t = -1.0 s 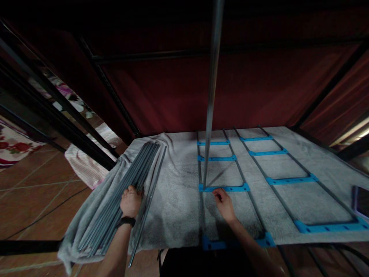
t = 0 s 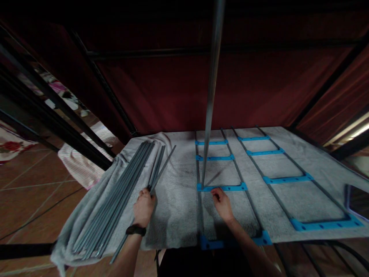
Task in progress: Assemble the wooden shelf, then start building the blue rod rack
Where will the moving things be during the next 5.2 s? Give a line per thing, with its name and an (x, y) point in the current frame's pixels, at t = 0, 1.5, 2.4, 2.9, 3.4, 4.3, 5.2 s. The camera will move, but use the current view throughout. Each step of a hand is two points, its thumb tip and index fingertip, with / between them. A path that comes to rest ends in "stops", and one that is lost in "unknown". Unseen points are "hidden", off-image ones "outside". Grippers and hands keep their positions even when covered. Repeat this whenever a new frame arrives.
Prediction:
gray metal rod: (147, 198) (107, 140) (161, 101) (184, 79) (184, 80) (198, 73) (199, 73)
left hand: (152, 195)/(149, 194) (146, 150)/(148, 159) (191, 123)/(191, 129) (199, 122)/(199, 127) (198, 122)/(199, 127) (202, 122)/(201, 129) (204, 123)/(200, 129)
right hand: (214, 196)/(211, 195) (215, 197)/(210, 194) (214, 197)/(211, 194) (213, 195)/(209, 192) (213, 196)/(209, 193) (213, 199)/(210, 184) (212, 197)/(209, 183)

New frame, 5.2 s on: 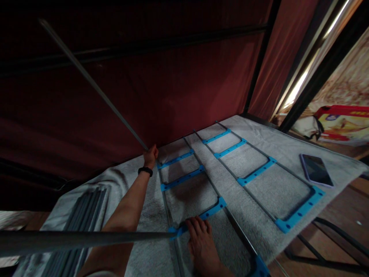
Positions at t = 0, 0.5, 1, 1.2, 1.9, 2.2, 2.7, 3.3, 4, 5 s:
gray metal rod: (81, 239) (81, 239) (81, 239) (81, 239) outside outside (13, 174) hidden hidden hidden
gray metal rod: (99, 92) (103, 98) (96, 103) stops
left hand: (156, 144)/(154, 154) (155, 144)/(155, 153) (153, 164)/(151, 160) (160, 206)/(163, 201) (176, 221)/(176, 237) (175, 219)/(175, 235) (175, 218)/(179, 232) (177, 219)/(178, 235) (178, 220)/(176, 236) (177, 218)/(183, 230)
right hand: (192, 241)/(184, 223) (189, 239)/(185, 222) (187, 239)/(185, 222) (188, 239)/(186, 222) (185, 242)/(182, 221) stops

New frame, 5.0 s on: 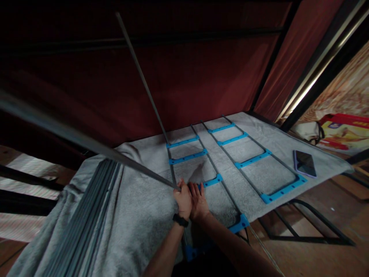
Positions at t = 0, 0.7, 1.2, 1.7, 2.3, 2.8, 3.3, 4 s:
gray metal rod: (89, 144) (83, 122) (97, 90) (141, 83) (152, 80) (147, 83) (148, 92) (134, 91)
left hand: (183, 178)/(186, 188) (164, 148)/(167, 158) (171, 149)/(172, 157) (175, 149)/(175, 158) (176, 149)/(175, 157) (177, 149)/(175, 157) (172, 136)/(171, 138) (165, 132)/(166, 141)

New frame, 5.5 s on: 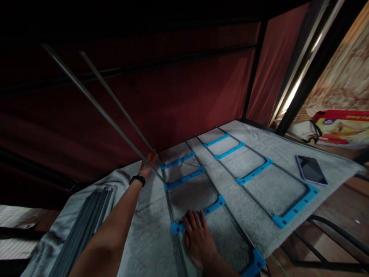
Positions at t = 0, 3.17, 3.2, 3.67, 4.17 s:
gray metal rod: (105, 115) (86, 151) (78, 157) (71, 198) (118, 222)
gray metal rod: (122, 109) (29, 165) (14, 172) (6, 217) (87, 220)
rack side frame with blue rungs: (194, 202) (199, 206) (200, 206) (220, 196) (239, 190)
left hand: (158, 155)/(157, 154) (183, 245)/(182, 240) (184, 246)/(184, 240) (210, 236)/(207, 229) (229, 216)/(228, 213)
right hand: (183, 236)/(183, 218) (234, 215)/(236, 214) (235, 214)/(237, 212) (265, 214)/(262, 204) (277, 205)/(273, 196)

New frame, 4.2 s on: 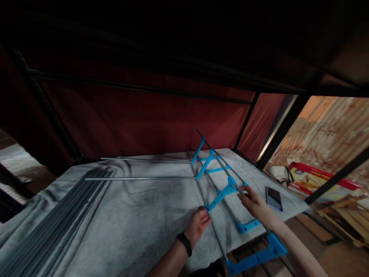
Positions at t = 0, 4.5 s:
gray metal rod: (141, 178) (160, 184)
gray metal rod: (146, 160) (157, 170)
rack side frame with blue rungs: (219, 187) (235, 211)
rack side frame with blue rungs: (228, 185) (237, 182)
left hand: (207, 210)/(207, 209) (156, 236)/(161, 226)
right hand: (238, 194)/(239, 193) (347, 259)/(309, 235)

